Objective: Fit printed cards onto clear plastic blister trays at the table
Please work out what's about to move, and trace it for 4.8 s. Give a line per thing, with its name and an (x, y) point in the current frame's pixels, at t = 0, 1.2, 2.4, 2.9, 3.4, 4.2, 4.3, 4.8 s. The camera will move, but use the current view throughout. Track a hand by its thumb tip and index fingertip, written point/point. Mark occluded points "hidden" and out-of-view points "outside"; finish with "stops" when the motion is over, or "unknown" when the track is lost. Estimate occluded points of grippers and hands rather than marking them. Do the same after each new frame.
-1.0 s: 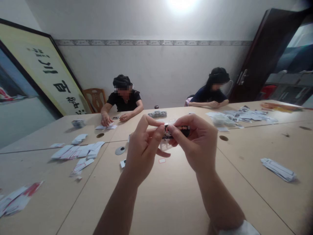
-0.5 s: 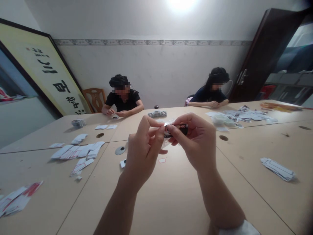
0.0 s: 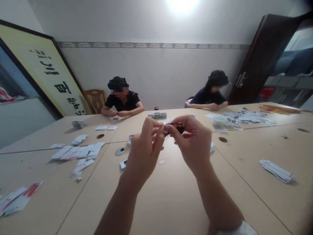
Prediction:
clear blister tray with black printed card: (171, 131) (169, 134) (169, 132) (169, 132) (165, 134) (169, 135) stops
left hand: (166, 131)/(162, 130) (165, 127)/(159, 129) (167, 128)/(161, 130) (167, 131)/(161, 130) (161, 124)/(154, 127) (162, 125)/(155, 130) stops
right hand: (168, 126)/(171, 126) (169, 127)/(174, 128) (168, 126)/(172, 128) (170, 126)/(172, 129) (171, 125)/(180, 131) (177, 122)/(183, 131) (177, 122)/(184, 131) (178, 123)/(187, 132)

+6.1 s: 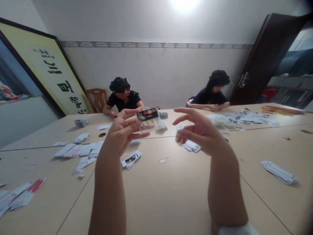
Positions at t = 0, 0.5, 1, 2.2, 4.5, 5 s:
clear blister tray with black printed card: (149, 120) (133, 134) hidden (137, 135) (134, 137) (134, 137)
left hand: (143, 122)/(139, 114) (130, 127)/(129, 127) unknown

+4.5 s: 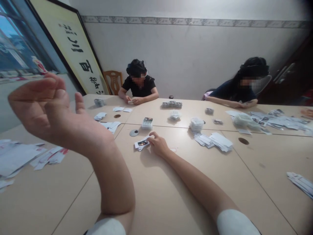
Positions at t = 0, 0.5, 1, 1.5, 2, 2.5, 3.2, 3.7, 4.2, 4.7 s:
black printed sticker card: (143, 142) (143, 140) (162, 112) (178, 106) (176, 106) (180, 113) (183, 110) (186, 112) (186, 113) (186, 116)
white backing paper: (142, 144) (142, 141) (165, 111) (190, 102) (184, 100) (189, 110) (193, 106) (198, 108) (198, 108) (198, 105)
left hand: (69, 104)/(62, 84) (90, 103)/(66, 90) (160, 107)/(159, 113) (177, 112)/(172, 98) (174, 108)/(170, 96) (180, 111)/(178, 111) (187, 117)/(177, 111) (182, 113)/(182, 113) stops
right hand: (150, 142)/(146, 142) (148, 140)/(146, 142) (168, 114)/(167, 115) (177, 114)/(178, 115) (172, 119)/(174, 120) (198, 105)/(199, 108) (199, 105)/(196, 101) (205, 106)/(201, 101) stops

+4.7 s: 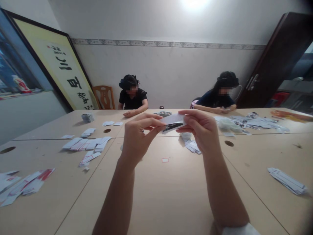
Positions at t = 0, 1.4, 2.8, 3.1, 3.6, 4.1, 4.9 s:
black printed sticker card: (172, 127) (175, 127) (173, 130) (174, 131) (175, 132) (176, 133) (178, 146)
left hand: (166, 126)/(167, 125) (167, 127)/(169, 130) (169, 133)/(173, 138) (169, 134)/(172, 139) (169, 135)/(173, 139) (168, 135)/(172, 139) (168, 140)/(174, 144)

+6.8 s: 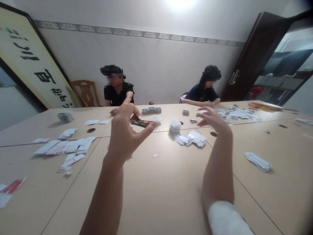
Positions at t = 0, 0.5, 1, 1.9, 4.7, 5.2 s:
black printed sticker card: (140, 122) (151, 119) (157, 120) (156, 117) (183, 113) (189, 106)
clear plastic blister tray: (175, 123) hidden hidden hidden (176, 124) (183, 115)
left hand: (155, 122)/(139, 120) (154, 122)/(151, 121) (150, 127)/(151, 121) (153, 122)/(153, 112) unknown
right hand: (195, 114)/(197, 111) (151, 124)/(155, 114) (156, 119)/(158, 122) (160, 115)/(160, 118) (175, 123)/(185, 114) (183, 115)/(191, 103)

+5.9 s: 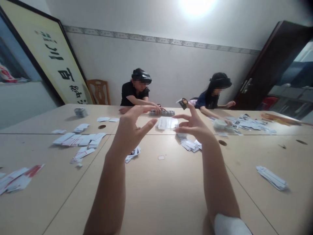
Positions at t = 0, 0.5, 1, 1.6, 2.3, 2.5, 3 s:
black printed sticker card: (182, 103) (186, 101) (182, 103) (173, 107) (173, 106) (179, 104) (183, 108)
clear plastic blister tray: (167, 123) (162, 121) (153, 126) (158, 127) (160, 128) (162, 125) (165, 121)
left hand: (158, 119)/(156, 108) (155, 123)/(149, 111) (149, 118)/(149, 112) (158, 120)/(154, 113) (158, 122)/(162, 117) (163, 122)/(164, 116) (162, 123)/(167, 120)
right hand: (176, 130)/(184, 103) (160, 136)/(184, 98) (161, 128)/(181, 102) (161, 129)/(173, 108) (165, 125)/(173, 106) (165, 123)/(179, 105) (166, 119)/(182, 107)

